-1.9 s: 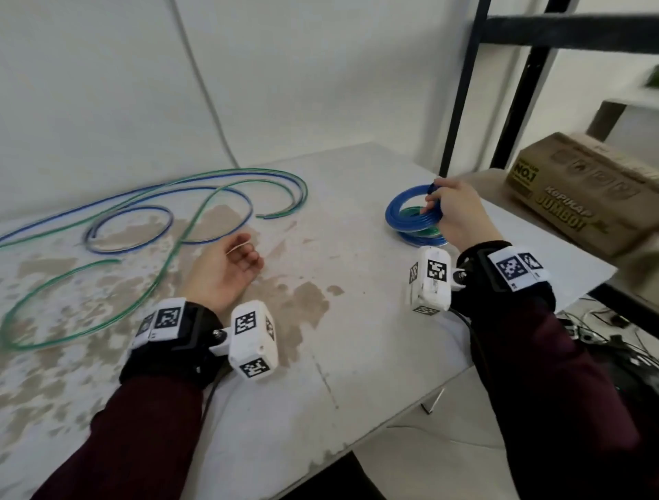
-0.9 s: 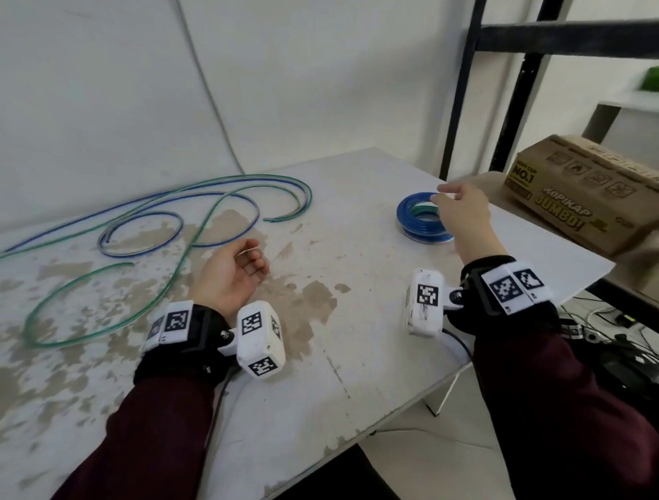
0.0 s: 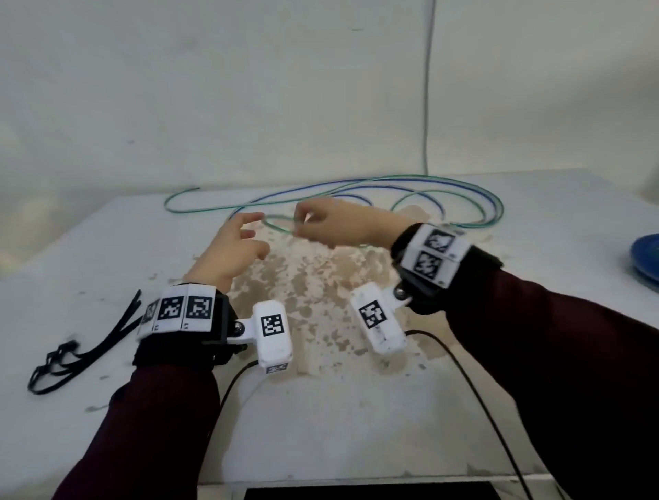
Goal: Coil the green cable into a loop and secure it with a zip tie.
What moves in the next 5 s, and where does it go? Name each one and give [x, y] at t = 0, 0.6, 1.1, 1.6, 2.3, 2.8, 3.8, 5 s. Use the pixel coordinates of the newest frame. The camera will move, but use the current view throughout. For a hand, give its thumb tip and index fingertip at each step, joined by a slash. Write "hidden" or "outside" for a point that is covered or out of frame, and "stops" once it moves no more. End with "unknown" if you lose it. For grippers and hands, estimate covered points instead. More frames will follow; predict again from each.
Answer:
green cable: [292, 229] [383, 221] [369, 217] [371, 241] [359, 234] [366, 232] [380, 259] [371, 234]
left hand: [263, 250]/[267, 217] [335, 196]/[352, 207] [374, 225]/[372, 237] [362, 213]/[370, 226] [335, 199]/[348, 209] [336, 199]/[351, 211] [368, 219]/[372, 245] [340, 200]/[352, 221]
right hand: [292, 229]/[302, 233] [428, 178]/[420, 191] [391, 203]/[377, 217] [377, 211]/[370, 233] [374, 234]/[347, 233] [371, 224]/[364, 233] [375, 219]/[381, 252] [381, 213]/[366, 238]

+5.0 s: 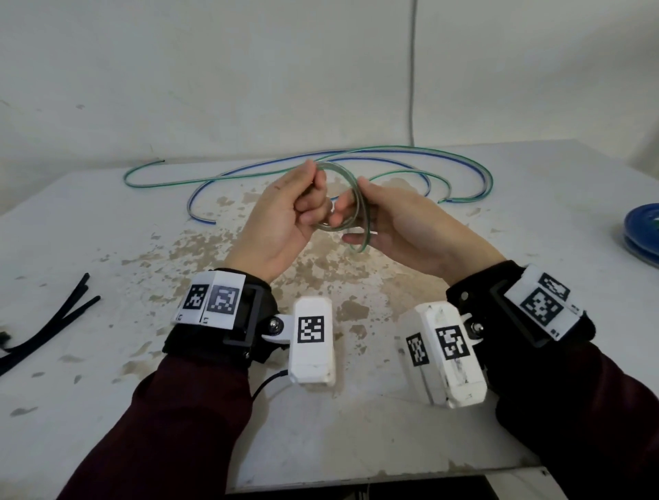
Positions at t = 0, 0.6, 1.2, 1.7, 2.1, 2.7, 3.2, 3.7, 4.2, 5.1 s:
green cable: [342, 201] [346, 217] [340, 222] [340, 220] [353, 236] [353, 232] [342, 224] [346, 215] stops
left hand: [310, 165]/[323, 188] [324, 174]/[331, 204] [316, 168]/[328, 202] [310, 168]/[321, 198] [339, 186]/[342, 218] [342, 182]/[345, 219] [333, 177]/[329, 209] [318, 171]/[333, 198] [318, 164]/[319, 195] [319, 172]/[328, 198]
right hand: [358, 180]/[339, 208] [358, 180]/[347, 212] [351, 182]/[340, 214] [356, 181]/[333, 213] [350, 186]/[359, 224] [355, 182]/[358, 216] [366, 180]/[343, 202] [357, 175]/[366, 206] [368, 177]/[348, 201] [367, 175]/[353, 202]

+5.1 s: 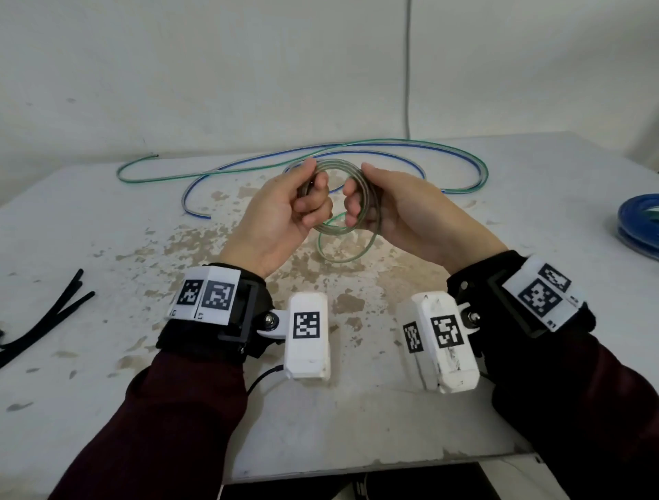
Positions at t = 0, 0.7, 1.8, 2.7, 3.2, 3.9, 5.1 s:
green cable: [341, 204] [345, 212] [329, 207] [332, 209] [361, 175] [358, 199] [360, 194]
left hand: [313, 164]/[322, 191] [315, 174]/[319, 203] [291, 155]/[304, 189] [295, 156]/[312, 183] [343, 194]/[351, 183] [347, 188]/[351, 200] [348, 206]/[354, 197]
right hand: [362, 167]/[348, 195] [354, 170]/[350, 201] [347, 173]/[322, 201] [353, 182]/[334, 205] [398, 145]/[385, 161] [372, 148]/[369, 181] [389, 144]/[380, 174]

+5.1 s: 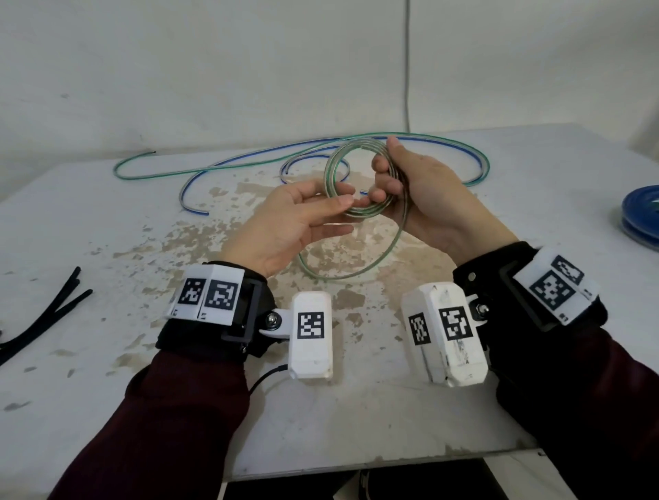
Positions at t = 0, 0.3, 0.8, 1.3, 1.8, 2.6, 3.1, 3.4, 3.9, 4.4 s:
green cable: [359, 188] [361, 184] [345, 232] [338, 221] [339, 225] [327, 225] [329, 206] [348, 214] [346, 208] [341, 200]
left hand: [347, 199]/[353, 191] [342, 174]/[350, 181] [349, 193]/[345, 213] [347, 183]/[351, 191] [347, 184]/[351, 197] [337, 183]/[337, 195] [322, 161]/[331, 177] [334, 175]/[338, 196] [324, 163]/[331, 194] [314, 156]/[320, 188]
right hand: [389, 136]/[380, 166] [390, 138]/[382, 167] [348, 182]/[340, 219] [354, 173]/[340, 206] [360, 174]/[344, 209] [364, 188]/[352, 215] [351, 175]/[339, 202] [360, 169]/[366, 195] [362, 163]/[356, 193] [366, 157]/[346, 187]

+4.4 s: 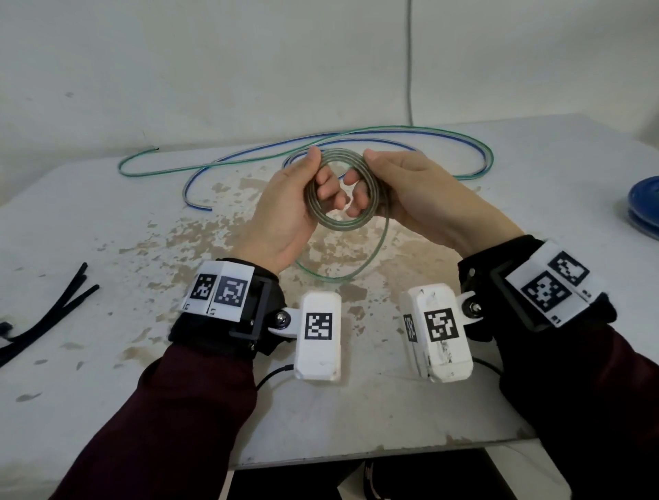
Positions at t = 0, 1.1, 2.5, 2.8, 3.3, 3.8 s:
green cable: [342, 194] [354, 206] [360, 219] [356, 235] [333, 205] [336, 211]
left hand: [315, 150]/[321, 182] [330, 167]/[345, 198] [338, 178]/[347, 202] [354, 186]/[352, 197] [309, 163]/[301, 182] [327, 166]/[315, 186]
right hand: [367, 151]/[347, 181] [365, 159]/[358, 189] [361, 168]/[353, 192] [356, 183]/[351, 191] [353, 175]/[340, 200] [350, 175]/[337, 207]

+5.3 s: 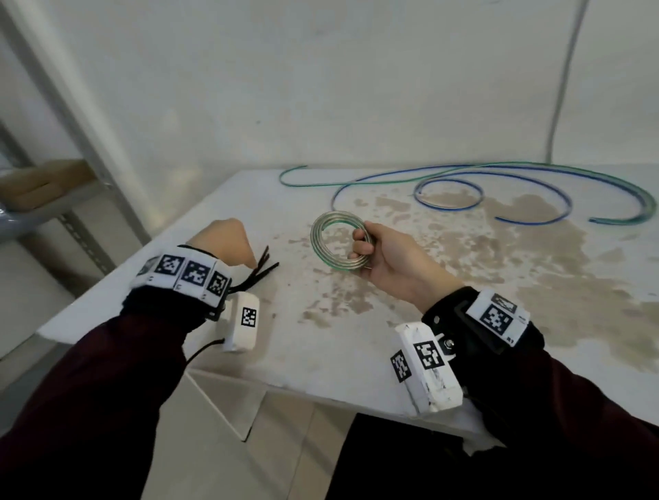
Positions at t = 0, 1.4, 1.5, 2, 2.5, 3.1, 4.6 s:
green cable: [341, 241] [414, 230] [434, 234] [471, 253] [467, 261] [456, 257] [452, 255]
black zip tie: hidden [351, 212] [382, 214] [457, 232] [463, 235] [460, 230] [479, 226]
left hand: [257, 268]/[244, 256] [359, 201]/[354, 198] [392, 196]/[384, 182] [447, 208]/[443, 214] [470, 222]/[472, 237] [458, 219]/[473, 223] [456, 215]/[471, 209]
right hand: [365, 223]/[360, 235] [439, 205]/[437, 224] [456, 205]/[457, 226] [481, 219]/[485, 246] [476, 228]/[482, 254] [470, 235]/[466, 230] [481, 217]/[488, 242]

